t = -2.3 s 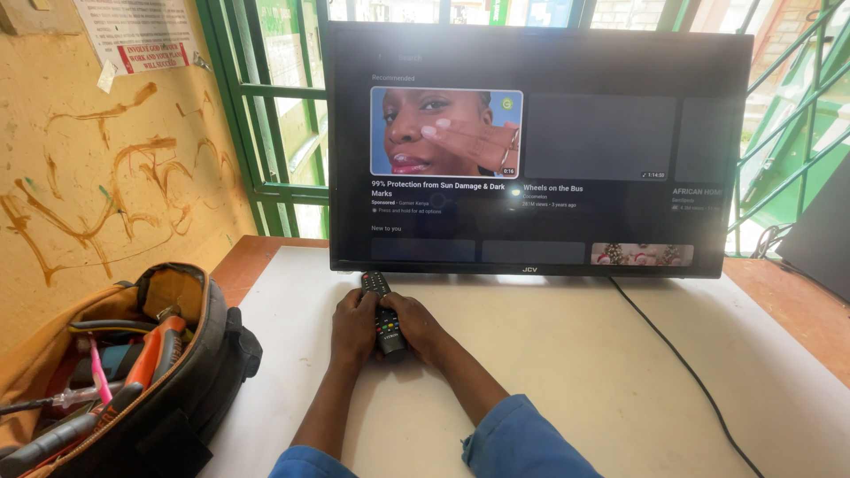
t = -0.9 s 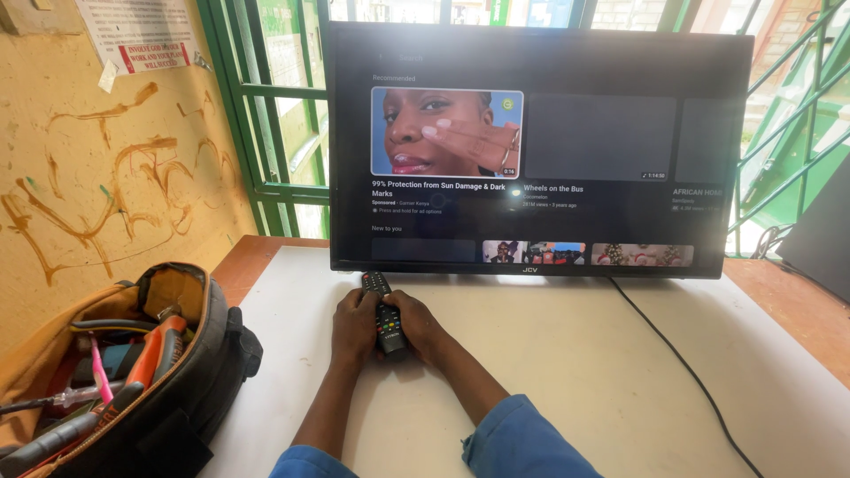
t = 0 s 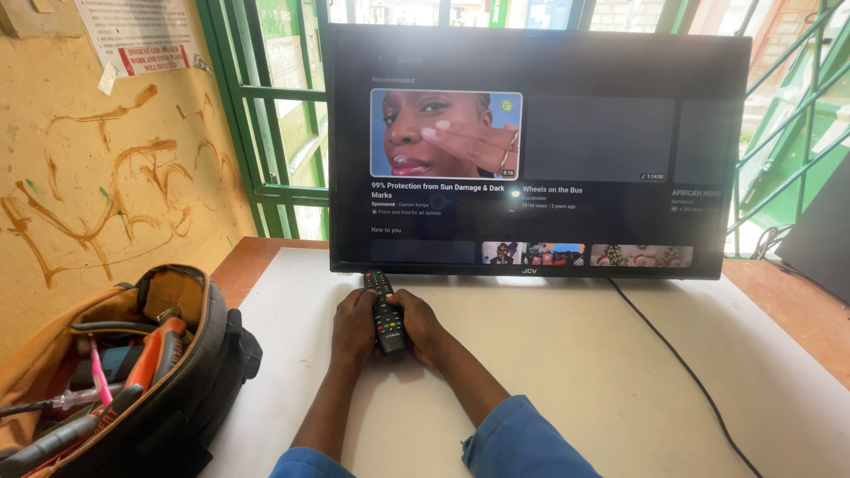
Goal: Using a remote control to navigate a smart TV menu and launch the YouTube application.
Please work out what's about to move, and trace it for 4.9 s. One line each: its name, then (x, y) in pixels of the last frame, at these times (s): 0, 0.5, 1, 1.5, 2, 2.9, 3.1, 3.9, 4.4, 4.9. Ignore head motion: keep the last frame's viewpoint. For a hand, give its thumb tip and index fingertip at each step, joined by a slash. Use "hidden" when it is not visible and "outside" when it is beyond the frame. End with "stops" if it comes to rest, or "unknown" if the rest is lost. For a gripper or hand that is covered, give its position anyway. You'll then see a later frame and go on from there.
left hand: (378, 293)/(383, 292) (376, 292)/(383, 292) (375, 291)/(381, 289) (376, 292)/(382, 292) (376, 292)/(383, 296) (374, 292)/(382, 296) (374, 292)/(381, 295) (374, 292)/(382, 295) (374, 293)/(380, 294) (370, 296)/(363, 288)

